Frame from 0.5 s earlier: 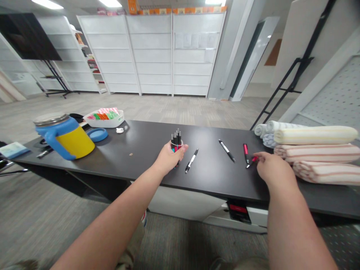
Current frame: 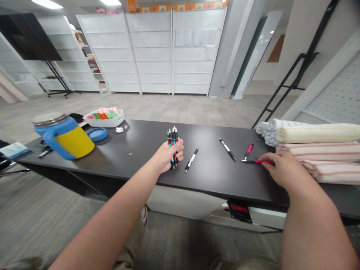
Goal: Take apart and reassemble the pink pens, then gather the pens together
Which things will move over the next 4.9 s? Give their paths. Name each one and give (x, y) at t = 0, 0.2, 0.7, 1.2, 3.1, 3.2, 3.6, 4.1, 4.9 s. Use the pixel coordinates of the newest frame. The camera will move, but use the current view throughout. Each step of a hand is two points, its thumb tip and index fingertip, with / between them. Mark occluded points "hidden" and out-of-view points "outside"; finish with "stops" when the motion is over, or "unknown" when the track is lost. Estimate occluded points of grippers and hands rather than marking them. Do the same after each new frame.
pink and black pen: (256, 161) (255, 149) (187, 155) (182, 153) hidden hidden hidden hidden hidden
pink and black pen: (248, 151) (248, 151) (248, 151) (248, 151) (262, 145) (248, 138) (186, 152) (183, 155) (183, 156)
left hand: (185, 141)/(180, 146) (182, 138)/(178, 143) (178, 143)/(182, 142) (183, 142)/(184, 146) (184, 151)/(178, 150) (184, 150)/(178, 150) (181, 142)/(177, 145) (183, 146)/(181, 147) (189, 144)/(187, 147)
right hand: (263, 158)/(261, 161) (256, 154)/(256, 151) (190, 162)/(188, 159) (182, 157)/(184, 156) (261, 147)/(260, 143) (248, 145)/(248, 140) (189, 157)/(188, 158) (185, 157)/(184, 159) (188, 153)/(187, 154)

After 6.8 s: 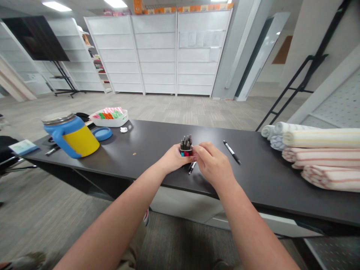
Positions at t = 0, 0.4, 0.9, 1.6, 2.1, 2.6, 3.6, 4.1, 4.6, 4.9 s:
banded bundle of pens: (186, 150) (184, 150) (182, 150) (178, 148) (179, 147) (182, 147) (182, 145) stops
white and black pen: (193, 165) (193, 165) (193, 165) (202, 157) (198, 151) (189, 155) (184, 151) stops
left hand: (198, 160)/(194, 156) (197, 159)/(190, 156) (195, 153)/(189, 154) (183, 138)/(183, 143) (183, 148)/(183, 142) (185, 147)/(186, 141) (181, 134)/(187, 143) (179, 134)/(187, 143) (182, 138)/(187, 143) (183, 140)/(187, 144)
right hand: (197, 154)/(190, 148) (196, 155)/(189, 151) (201, 153)/(196, 147) (206, 163)/(205, 162) (202, 159)/(202, 161) (192, 162)/(191, 163) (184, 160)/(184, 160) (183, 160)/(183, 160) (182, 159)/(182, 158) (182, 157)/(183, 156)

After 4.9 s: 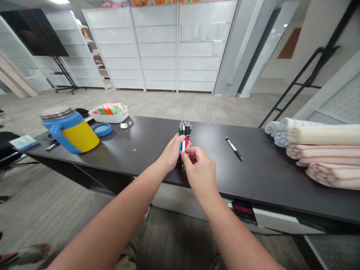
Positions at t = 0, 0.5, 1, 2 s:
white and black pen: (234, 149) (234, 149) (226, 142) (209, 154)
left hand: (184, 135)/(188, 140) (187, 137)/(187, 137) (189, 138)/(183, 131) (186, 138)/(186, 136)
right hand: (183, 153)/(184, 152) (210, 146)/(210, 147) (233, 152)/(233, 153) (202, 149)/(197, 145)

